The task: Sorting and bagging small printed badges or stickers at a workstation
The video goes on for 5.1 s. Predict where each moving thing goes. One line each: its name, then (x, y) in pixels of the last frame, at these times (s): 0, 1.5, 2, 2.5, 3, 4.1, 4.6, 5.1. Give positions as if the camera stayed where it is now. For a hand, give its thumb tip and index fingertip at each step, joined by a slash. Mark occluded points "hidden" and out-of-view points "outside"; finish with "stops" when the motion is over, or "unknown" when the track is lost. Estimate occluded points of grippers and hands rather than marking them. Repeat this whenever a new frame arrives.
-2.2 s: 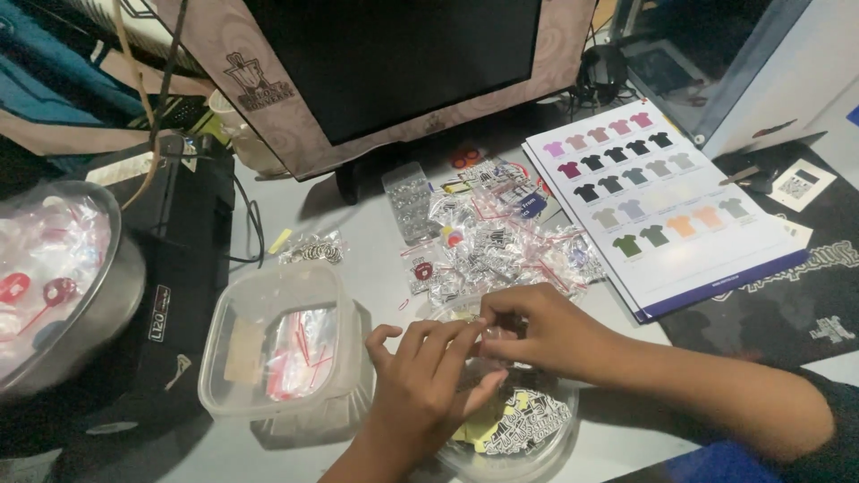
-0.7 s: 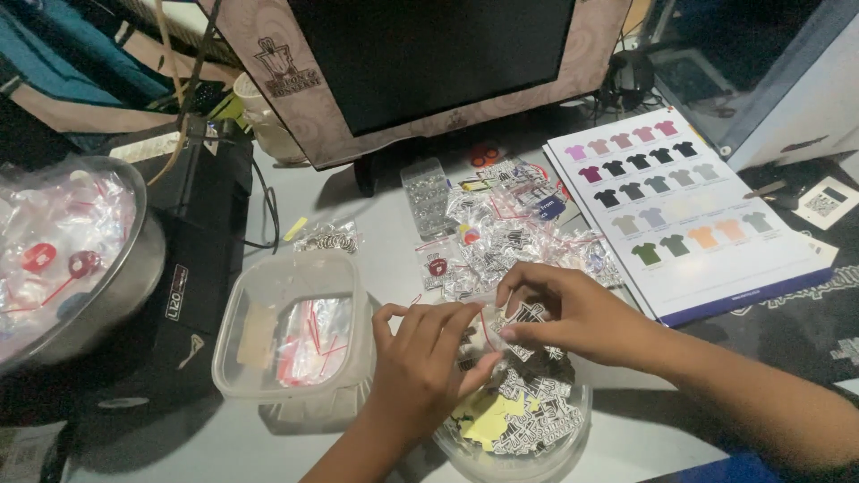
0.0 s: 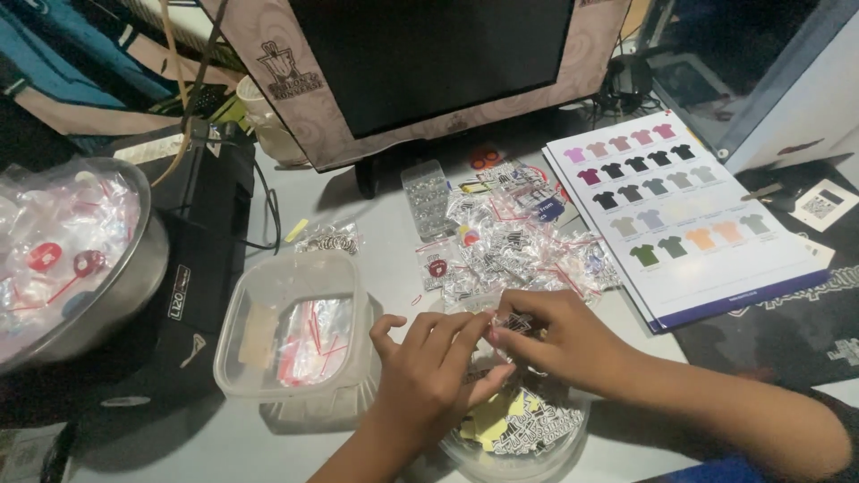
small clear zip bag with stickers: (489, 341) (489, 342) (488, 344) (477, 345) (477, 335) (474, 328) (486, 335) (480, 333)
left hand: (508, 358)/(483, 321) (512, 353)/(482, 322) (510, 354)/(484, 318) (507, 366)/(468, 301) (470, 334)/(468, 321) (450, 321)/(448, 301) (497, 359)/(482, 308) (504, 362)/(480, 310)
right hand: (492, 333)/(503, 337) (492, 343)/(491, 348) (484, 347)/(489, 351) (486, 338)/(496, 339) (490, 330)/(503, 324) (499, 313)/(483, 313) (494, 341)/(493, 307) (502, 323)/(501, 289)

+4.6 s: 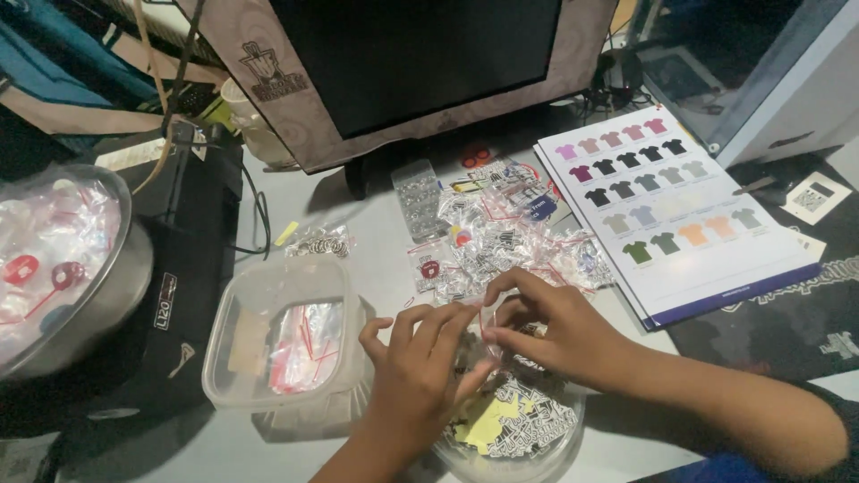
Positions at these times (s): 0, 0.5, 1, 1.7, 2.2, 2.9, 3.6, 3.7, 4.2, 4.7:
small clear zip bag with stickers: (478, 338) (472, 337) (456, 335) (459, 343) (464, 342) (465, 335) (481, 348) (481, 347) (490, 349) (494, 346)
black-and-white printed sticker: hidden hidden (505, 361) (507, 311) (506, 320) (511, 309) (511, 334) (509, 338) (513, 335) (512, 327)
left hand: (490, 362)/(473, 311) (496, 365)/(471, 313) (483, 354)/(456, 297) (487, 358)/(465, 305) (489, 358)/(471, 312) (480, 352)/(467, 304) (493, 362)/(489, 318) (493, 362)/(489, 318) (494, 366)/(495, 325) (500, 368)/(494, 313)
right hand: (486, 344)/(485, 310) (493, 326)/(493, 292) (505, 375)/(510, 361) (507, 309)/(514, 311) (501, 326)/(493, 278) (492, 325)/(500, 314) (494, 351)/(518, 345) (496, 357)/(516, 355) (502, 348)/(522, 355) (496, 338)/(476, 320)

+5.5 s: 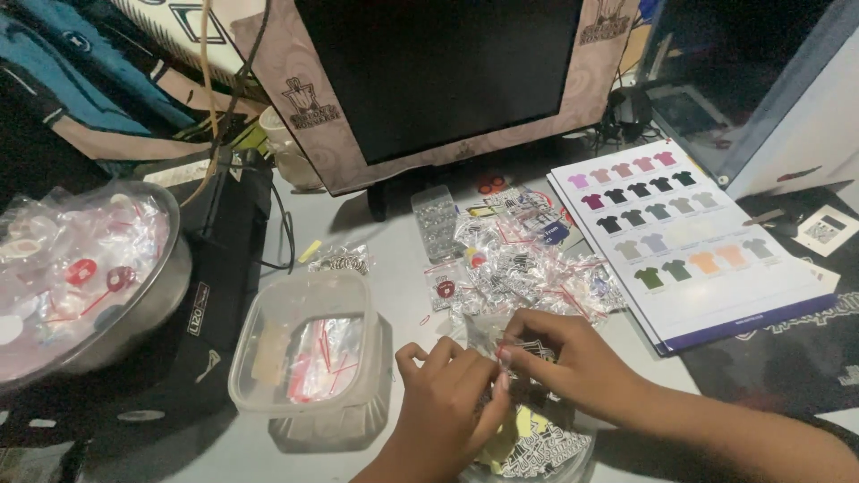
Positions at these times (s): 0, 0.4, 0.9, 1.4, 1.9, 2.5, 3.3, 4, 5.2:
small clear zip bag with stickers: (489, 349) (489, 346) (494, 359) (496, 376) (501, 382) (502, 390) (503, 388) (489, 365) (494, 364)
left hand: (499, 378)/(493, 382) (503, 383)/(492, 399) (520, 388)/(490, 389) (497, 369)/(495, 364) (509, 378)/(498, 374) (503, 375)/(491, 379) (494, 372)/(486, 376) (489, 364)/(485, 347) (483, 359)/(483, 348)
right hand: (502, 350)/(505, 357) (503, 357)/(521, 365) (502, 354)/(516, 360) (502, 372)/(514, 367) (504, 384)/(510, 380) (504, 384)/(506, 379) (513, 377)/(523, 381) (507, 357)/(502, 357) (511, 349)/(506, 352)

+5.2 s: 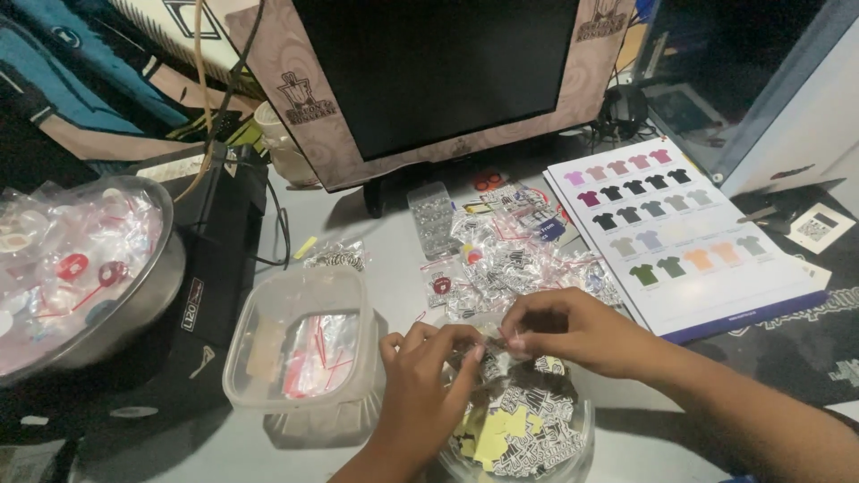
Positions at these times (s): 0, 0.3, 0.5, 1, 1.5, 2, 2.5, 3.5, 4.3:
small clear zip bag with stickers: (491, 360) (493, 358) (492, 357) (489, 358) (521, 262) (522, 246) (517, 265) hidden hidden
square translucent plastic tub: (303, 350) (303, 350) (303, 350) (303, 350) (303, 350) (303, 350) (303, 350) (305, 343) (329, 406)
left hand: (480, 355)/(481, 344) (482, 355)/(483, 344) (481, 355)/(483, 346) (488, 358)/(482, 337) (469, 348)/(464, 323) (472, 355)/(476, 347) (475, 357)/(478, 347) (381, 352)/(353, 313) (359, 450)/(382, 449)
right hand: (508, 344)/(503, 347) (506, 348)/(508, 348) (507, 343)/(498, 344) (507, 342)/(505, 343) (543, 251)/(539, 243) (547, 264)/(542, 251) (542, 269)/(538, 267) (544, 278)/(513, 269) (529, 270)/(522, 257)

